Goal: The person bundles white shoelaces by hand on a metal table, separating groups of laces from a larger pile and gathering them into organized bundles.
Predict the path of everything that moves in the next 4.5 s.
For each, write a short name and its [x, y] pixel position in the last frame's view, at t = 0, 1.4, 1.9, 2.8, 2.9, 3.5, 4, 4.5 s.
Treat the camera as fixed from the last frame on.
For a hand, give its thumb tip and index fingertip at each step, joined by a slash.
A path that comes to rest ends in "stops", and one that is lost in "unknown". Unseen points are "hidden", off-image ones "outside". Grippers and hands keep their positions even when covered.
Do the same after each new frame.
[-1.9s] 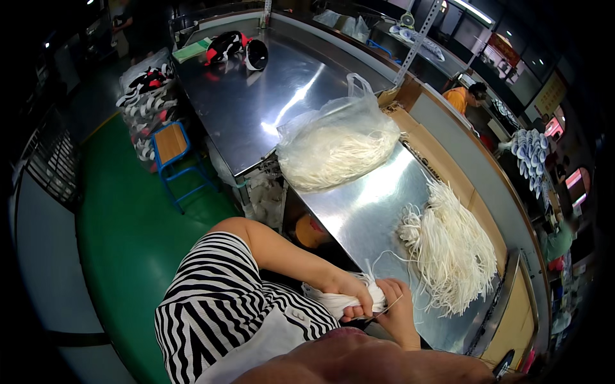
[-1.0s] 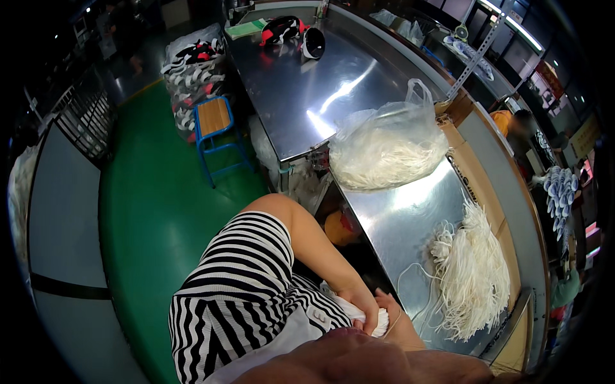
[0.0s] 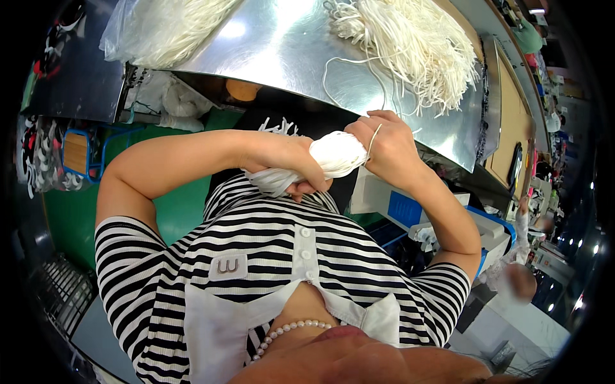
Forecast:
bundle of white shoelaces: [315, 161] [351, 149] [360, 134] [367, 111] [365, 102] [319, 82] [340, 111] [360, 102]
left hand: [326, 192]/[324, 187] [353, 132]/[368, 113] [378, 136]/[389, 103] [362, 101]/[381, 84] [361, 91]/[381, 71] [333, 41]/[343, 25] [341, 114]/[358, 100] [364, 96]/[377, 75]
right hand: [356, 146]/[350, 133] [369, 149]/[372, 138] [380, 125]/[384, 112] [395, 152]/[354, 149] [403, 145]/[344, 160] [335, 138]/[360, 113] [338, 122]/[367, 69] [335, 150]/[371, 92]

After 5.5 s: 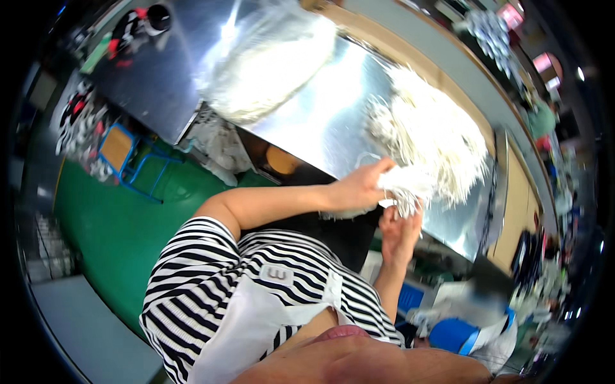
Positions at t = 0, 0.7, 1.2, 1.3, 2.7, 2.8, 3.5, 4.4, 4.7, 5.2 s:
bundle of white shoelaces: [394, 189] [66, 58] [249, 58] [262, 64] [272, 96] stops
bundle of white shoelaces: hidden hidden hidden hidden [512, 325] [515, 306] [415, 195] [473, 214] [520, 168] [555, 167]
left hand: [391, 196]/[397, 172] [220, 111]/[258, 73] [257, 32]/[244, 14] [267, 38]/[259, 17] [380, 114]/[388, 103] [372, 117]/[383, 104] [465, 210]/[472, 181] [491, 211]/[488, 201] [575, 113]/[560, 113] unknown
right hand: [400, 214]/[413, 191] [325, 15]/[312, 10] [347, 110]/[346, 103] [375, 111]/[374, 106] unknown

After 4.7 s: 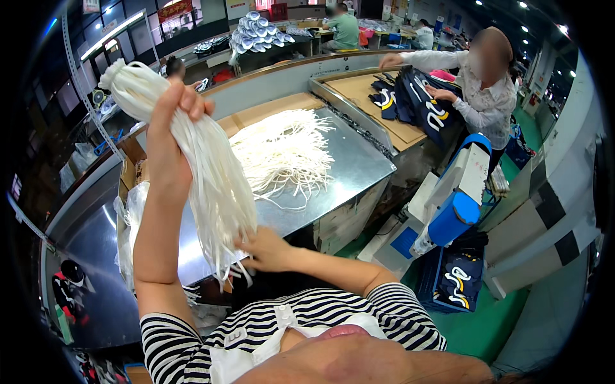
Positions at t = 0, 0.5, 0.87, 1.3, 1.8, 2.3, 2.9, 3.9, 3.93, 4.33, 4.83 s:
bundle of white shoelaces: [202, 158] [201, 124] [187, 140] [186, 180] [131, 154] [144, 172] [151, 187] [206, 251] [208, 251] [172, 263] [206, 247]
left hand: [173, 85]/[176, 101] [182, 40]/[183, 52] [150, 44]/[148, 61] [121, 77]/[123, 81] [115, 61]/[116, 61] [87, 65]/[90, 69] [91, 61]/[91, 76] [211, 231]/[221, 226] [217, 237]/[225, 235] [177, 257]/[177, 258] [224, 242]/[226, 233]
right hand: [242, 268]/[227, 245] [267, 191]/[272, 170] [234, 262]/[213, 237] [251, 303]/[229, 296] [190, 221]/[174, 208] [241, 272]/[228, 260] [213, 247]/[199, 233] [229, 187]/[208, 219] [228, 190]/[208, 222] [286, 214]/[280, 221] [250, 212]/[246, 216]

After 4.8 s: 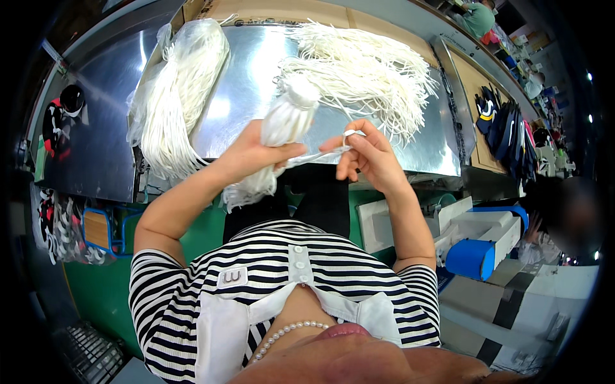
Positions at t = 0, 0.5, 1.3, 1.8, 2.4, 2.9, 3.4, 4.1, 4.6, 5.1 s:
bundle of white shoelaces: [274, 139] [305, 158] [311, 157] [302, 145] [314, 144] [298, 154] [284, 136] [292, 65] [285, 49] [246, 18]
left hand: [306, 150]/[308, 135] [324, 160]/[321, 152] [325, 166]/[325, 155] [322, 144]/[323, 138] [338, 148]/[337, 138] [315, 164]/[311, 160] [299, 143]/[308, 118] unknown
right hand: [356, 134]/[346, 134] [330, 154]/[335, 153] [334, 152]/[335, 150] [357, 144]/[347, 149] [350, 138]/[341, 145] [347, 172]/[342, 168] [363, 183]/[367, 156] [265, 176]/[258, 150] [295, 209]/[281, 189] [398, 151]/[394, 149]

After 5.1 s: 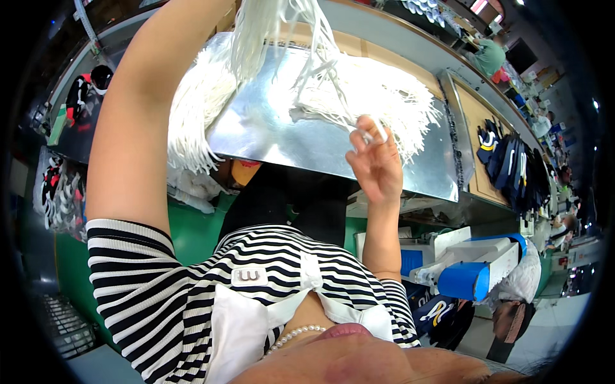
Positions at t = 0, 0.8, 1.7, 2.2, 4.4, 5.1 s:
bundle of white shoelaces: [269, 29] [256, 30] [256, 35] [305, 38] hidden [317, 39]
right hand: [383, 146]/[379, 143] [419, 113]/[421, 115] [327, 132]/[326, 120] [272, 130]/[269, 112] [294, 147]/[296, 135] [291, 137]/[299, 120]

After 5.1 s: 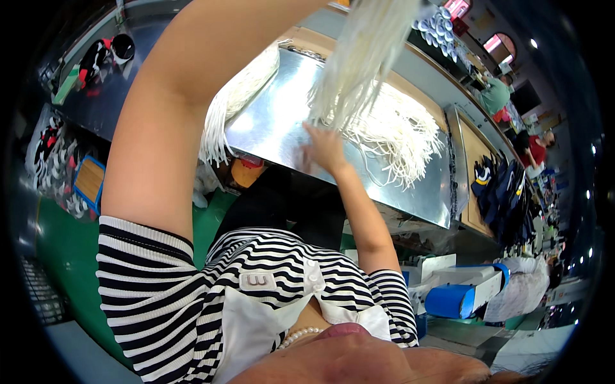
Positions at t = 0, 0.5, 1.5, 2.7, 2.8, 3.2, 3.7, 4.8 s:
bundle of white shoelaces: [363, 60] [363, 39] [311, 179] [302, 209] [301, 209] [303, 201] [317, 177] [327, 165]
left hand: outside outside [331, 186]/[335, 185] [309, 231]/[315, 227] [311, 229]/[316, 227] [317, 218]/[320, 219] [324, 186]/[329, 191] [320, 157]/[323, 146]
right hand: [306, 145]/[317, 130] [274, 148]/[286, 119] [353, 161]/[355, 150] [406, 181]/[407, 182] [412, 186]/[413, 187] [415, 191]/[416, 187] [346, 206]/[333, 184] [364, 172]/[347, 147]

